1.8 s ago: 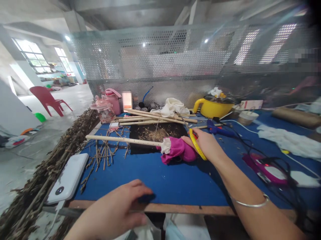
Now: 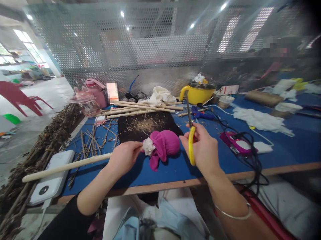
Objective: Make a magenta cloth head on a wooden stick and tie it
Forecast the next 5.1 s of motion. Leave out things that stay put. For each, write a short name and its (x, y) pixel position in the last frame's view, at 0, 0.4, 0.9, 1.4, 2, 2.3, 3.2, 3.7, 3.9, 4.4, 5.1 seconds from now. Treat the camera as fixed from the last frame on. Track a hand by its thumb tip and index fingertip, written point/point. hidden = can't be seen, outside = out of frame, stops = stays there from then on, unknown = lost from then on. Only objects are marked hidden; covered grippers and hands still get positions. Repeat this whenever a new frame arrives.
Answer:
scissors with yellow and red handles: (191, 131) (174, 145) (174, 148) (189, 131) (185, 128) (198, 171) (164, 168) (166, 168) (162, 164) (161, 162) (176, 166)
thin twine string: (144, 123) (144, 122) (144, 123) (144, 122) (145, 123) (144, 123) (138, 126) stops
left hand: (143, 148)/(145, 148) (142, 148)/(144, 149) (143, 150)/(145, 150) (141, 148)/(143, 149) (151, 144)/(152, 147) (145, 148)/(147, 143) (145, 151)/(147, 151) (145, 150)/(146, 152) (145, 152)/(147, 153) (145, 154)/(146, 155) (141, 169)/(145, 162)
right hand: (180, 138)/(185, 127) (168, 149)/(170, 137) (164, 151)/(170, 142) (179, 137)/(185, 127) (173, 136)/(178, 127) (195, 157)/(180, 168) (165, 152)/(155, 169) (160, 153)/(156, 170) (160, 145)/(152, 166) (158, 145)/(150, 164) (176, 156)/(165, 164)

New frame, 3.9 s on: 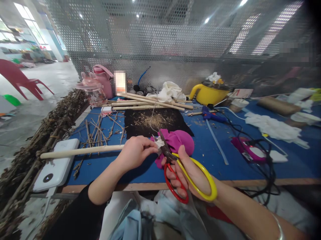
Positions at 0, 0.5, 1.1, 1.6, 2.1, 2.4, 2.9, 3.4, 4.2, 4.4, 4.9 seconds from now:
wooden stick with magenta cloth head: (159, 143) (159, 145) (161, 143) (165, 140) (158, 140) (161, 141) (159, 142) (158, 142) (157, 142) stops
scissors with yellow and red handles: (177, 164) (174, 162) (194, 168) (199, 150) (186, 132) (188, 133) (210, 175) (184, 172) (179, 169) (178, 168) (181, 171)
thin twine string: (152, 120) (152, 120) (153, 118) (158, 118) stops
left hand: (157, 149)/(158, 150) (157, 151)/(157, 152) (153, 166)/(157, 159) (151, 145)/(148, 146) (148, 143)/(150, 139) (161, 140)/(161, 139) (156, 137)/(156, 140) (156, 145)/(159, 145) (158, 153)/(160, 155) (158, 154)/(160, 157) (159, 190)/(163, 196)
right hand: (176, 144)/(164, 165) (172, 143)/(161, 162) (196, 157)/(178, 164) (174, 156)/(190, 143) (177, 137)/(181, 127) (177, 140)/(181, 130) (220, 168)/(188, 170) (180, 161)/(170, 172) unknown

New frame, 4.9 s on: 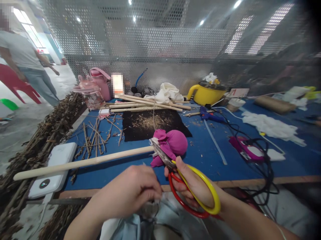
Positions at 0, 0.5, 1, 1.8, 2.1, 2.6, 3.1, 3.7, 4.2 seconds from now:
scissors with yellow and red handles: (180, 173) (183, 179) (177, 175) (201, 182) (195, 159) (199, 138) (210, 150) (192, 191) (188, 186)
thin twine string: (154, 119) (156, 120) (156, 121) (156, 120) (163, 119) (161, 120) stops
left hand: (157, 193)/(162, 199) (153, 143)/(150, 148) (151, 147)/(151, 154) (140, 153)/(141, 149) (147, 155)/(143, 160) (144, 150)/(142, 154) (157, 143)/(156, 145) (154, 147)/(156, 140) (155, 144)/(157, 145)
right hand: (174, 155)/(167, 174) (177, 161)/(166, 176) (172, 157)/(161, 172) (189, 184)/(183, 176) (169, 164)/(182, 151) (189, 144)/(189, 135) (192, 149)/(193, 144) (185, 184)/(180, 200) (177, 178)/(173, 183)

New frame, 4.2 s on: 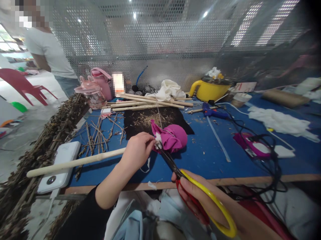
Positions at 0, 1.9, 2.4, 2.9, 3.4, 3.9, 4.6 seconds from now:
wooden stick with magenta cloth head: (158, 140) (159, 146) (160, 145) (156, 144) (151, 136) (155, 131) (147, 136)
scissors with yellow and red handles: (188, 182) hidden (208, 177) (177, 136) (203, 137) (214, 148) (214, 148)
thin twine string: (160, 117) (160, 119) (160, 119) (155, 117) (154, 123) (168, 133) (203, 109)
thin white cloth strip: (147, 169) (159, 177) hidden hidden hidden hidden hidden
left hand: (155, 141)/(157, 143) (157, 190)/(158, 186) (152, 150)/(153, 147) (153, 146)/(148, 155) (139, 143)/(143, 137) (141, 137)/(148, 130) (136, 137)/(141, 133)

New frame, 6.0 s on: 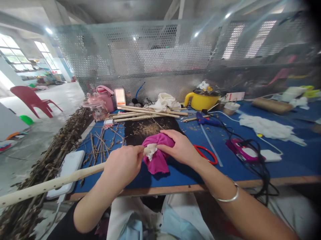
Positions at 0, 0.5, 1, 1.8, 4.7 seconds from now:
scissors with yellow and red handles: (202, 153) (202, 153) (202, 153) (189, 148) (213, 150)
thin twine string: (158, 124) (158, 125) (159, 126) (157, 125) (186, 152)
left hand: (143, 151)/(143, 154) (146, 153)/(147, 152) (144, 148)/(144, 149) (145, 143)/(147, 144) unknown
right hand: (158, 146)/(160, 134) (161, 145)/(165, 145) (164, 152)/(171, 163) (191, 151)/(191, 148) (219, 145)/(210, 155)

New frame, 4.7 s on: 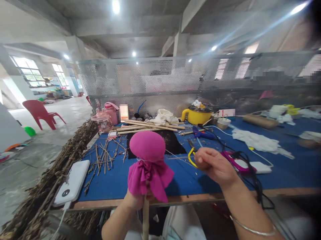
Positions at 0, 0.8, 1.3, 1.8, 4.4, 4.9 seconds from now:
wooden stick with magenta cloth head: hidden hidden (158, 180) (157, 176) (145, 160) (158, 170)
thin twine string: (180, 159) (163, 163) (166, 179) (162, 179) (166, 166) (161, 170)
right hand: (203, 151)/(199, 161) (168, 193)/(168, 197) (171, 179)/(172, 145) (157, 168)/(157, 147) (177, 226)/(172, 231) (163, 153)/(161, 148)

